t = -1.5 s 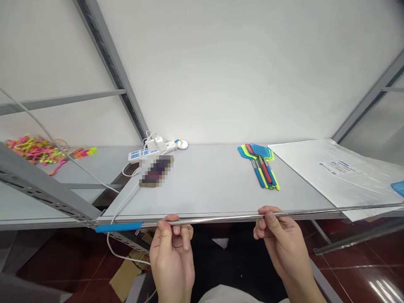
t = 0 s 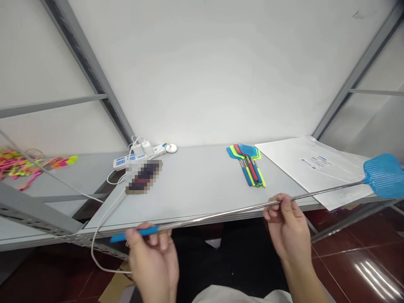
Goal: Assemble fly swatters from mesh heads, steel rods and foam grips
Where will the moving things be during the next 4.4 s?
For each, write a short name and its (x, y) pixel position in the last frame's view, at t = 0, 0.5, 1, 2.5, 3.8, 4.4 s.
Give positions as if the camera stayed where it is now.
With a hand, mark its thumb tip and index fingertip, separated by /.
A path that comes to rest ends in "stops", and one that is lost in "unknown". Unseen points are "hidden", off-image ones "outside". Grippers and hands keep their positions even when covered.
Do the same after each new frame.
blue mesh swatter head: (385, 176) (366, 190) (328, 191) (262, 197) (236, 140) (242, 146)
telescopic steel rod: (259, 206) (259, 211) (223, 215) (218, 215) (240, 154) (244, 159)
blue foam grip: (134, 234) (150, 231) (109, 238) (179, 231) (246, 171) (247, 176)
left hand: (136, 228)/(150, 227) (151, 227)/(165, 224) (111, 232)/(127, 230) (184, 223)/(198, 220) (244, 167)/(249, 166) (244, 164)/(245, 168)
right hand: (285, 198)/(278, 199) (256, 210)/(251, 208) (303, 193)/(291, 196) (244, 204)/(236, 205) (258, 155)/(259, 158) (249, 161)/(252, 163)

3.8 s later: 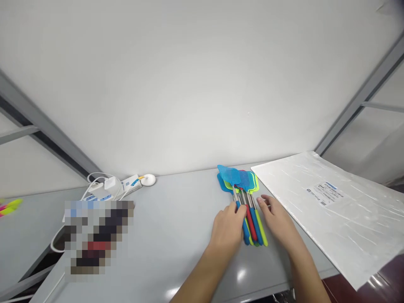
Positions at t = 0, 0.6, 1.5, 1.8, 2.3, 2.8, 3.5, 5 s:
blue mesh swatter head: (230, 175) (237, 177) (142, 229) (141, 228) (145, 203) (149, 202) (144, 197) (138, 236)
telescopic steel rod: (235, 195) (240, 199) (174, 229) (177, 216) (179, 199) (187, 199) (180, 196) (182, 218)
blue foam grip: (243, 224) (246, 230) hidden hidden hidden (196, 200) (191, 195) (194, 212)
bunch of colorful fly swatters: (247, 202) (245, 199) (174, 223) (177, 216) (178, 196) (184, 197) (178, 194) (177, 204)
left hand: (241, 218)/(248, 215) (241, 211)/(243, 215) (168, 259)/(170, 235) (178, 228)/(175, 203) (177, 203)/(178, 194) (185, 202)/(181, 192) (184, 199)/(178, 189) (184, 222)/(179, 209)
right hand: (258, 198)/(259, 196) (247, 204)/(250, 201) (189, 234)/(185, 219) (189, 221)/(182, 216) (182, 202)/(182, 196) (188, 201)/(193, 191) (183, 198)/(189, 187) (188, 223)/(188, 201)

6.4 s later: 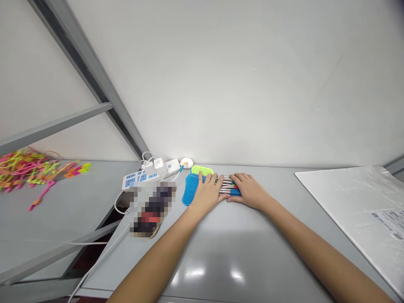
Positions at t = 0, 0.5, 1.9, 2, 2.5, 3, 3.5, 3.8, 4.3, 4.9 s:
blue mesh swatter head: (191, 190) (192, 191) (200, 210) (200, 210) (195, 212) (193, 242) (199, 243) (198, 242) (211, 240) (216, 242)
telescopic steel rod: (225, 191) (226, 188) (224, 198) (224, 198) (227, 199) (238, 240) (242, 243) (241, 242) (237, 240) (245, 245)
blue foam grip: (235, 192) (236, 188) (246, 198) (246, 198) (247, 198) (263, 241) (267, 245) (266, 242) (276, 243) (286, 250)
steel rod with blue grip: hidden hidden (235, 193) (235, 193) (235, 193) (235, 193) (233, 190) (234, 199) (238, 208) (238, 208)
left hand: (229, 192)/(224, 177) (231, 190)/(223, 177) (247, 255)/(251, 234) (243, 246)/(248, 232) (222, 203)/(222, 200) (228, 240)/(230, 240) (235, 245)/(237, 245) (234, 243)/(234, 242) (208, 240)/(208, 228) (210, 244)/(210, 233)
right hand: (228, 201)/(229, 177) (228, 192)/(229, 177) (250, 231)/(243, 218) (249, 231)/(242, 217) (253, 230)/(245, 221) (254, 203)/(256, 184) (237, 193)/(232, 178) (240, 207)/(236, 190) (239, 239)/(237, 238) (243, 243)/(240, 241)

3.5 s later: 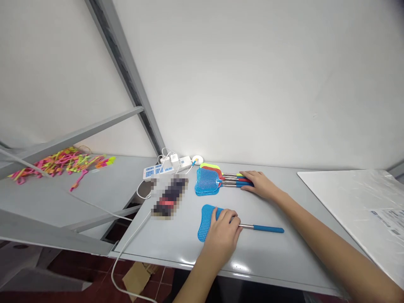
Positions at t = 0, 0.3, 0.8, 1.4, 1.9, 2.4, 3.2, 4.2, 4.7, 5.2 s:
blue mesh swatter head: (209, 223) (208, 223) (219, 220) (223, 221) (212, 217) (195, 215) (188, 210) stops
telescopic steel rod: (246, 226) (245, 225) (242, 223) (249, 226) (251, 220) (246, 220) (245, 221) (232, 222) (249, 213) hidden
blue foam grip: (268, 229) (267, 227) (276, 226) (284, 231) (289, 220) (286, 227) (283, 227) (253, 221) (265, 221) (264, 227)
left hand: (240, 228)/(242, 228) (239, 226)/(239, 225) (216, 220)/(217, 211) (219, 222)/(219, 216) (204, 216)/(207, 213) (204, 233)/(208, 222) (204, 226)/(204, 219) (221, 223)/(224, 226) (253, 208)/(253, 211) (261, 234)/(251, 227)
right hand: (242, 187)/(238, 174) (245, 197)/(242, 183) (243, 223)/(241, 224) (247, 226)/(245, 225) (252, 220)/(251, 225) (250, 221)/(248, 223) (248, 221)/(246, 222) (254, 223)/(251, 223) (256, 210)/(263, 226) (269, 233)/(278, 240)

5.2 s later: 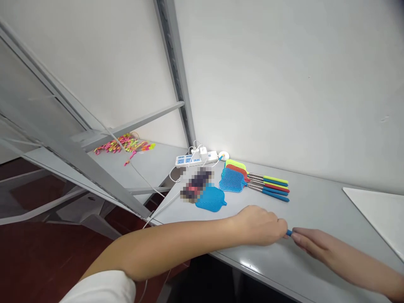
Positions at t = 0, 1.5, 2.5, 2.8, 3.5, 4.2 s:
blue foam grip: (289, 232) (269, 233) (260, 212) stops
steel rod with blue grip: (268, 193) (268, 193) (268, 193) (268, 193) (268, 193) (262, 187)
left hand: (287, 238)/(275, 229) (264, 234)/(253, 228) (252, 202)/(256, 206) (263, 211)/(261, 205) (256, 209)/(253, 206) (258, 213)/(255, 205)
right hand: (296, 239)/(305, 250) (270, 237)/(280, 248) (261, 214)/(260, 212) (264, 214)/(264, 203) (279, 212)/(281, 213) (258, 185)/(258, 186)

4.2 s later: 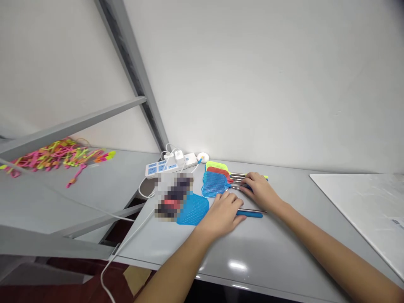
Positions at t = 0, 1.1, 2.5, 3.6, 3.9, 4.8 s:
blue mesh swatter head: (214, 184) (242, 223) (211, 217) (204, 220) (201, 218) (190, 214)
steel rod with blue grip: (246, 188) (308, 239) (252, 221) (247, 233) (243, 229) (256, 231)
left hand: (246, 218)/(242, 209) (239, 228)/(234, 234) (208, 257)/(212, 240) (202, 242)/(190, 221) (191, 239)/(187, 221) (221, 233)/(222, 223)
right hand: (242, 187)/(242, 187) (276, 240)/(271, 246) (234, 228)/(237, 230) (224, 232)/(224, 229) (217, 227)/(220, 226) (228, 227)/(228, 224)

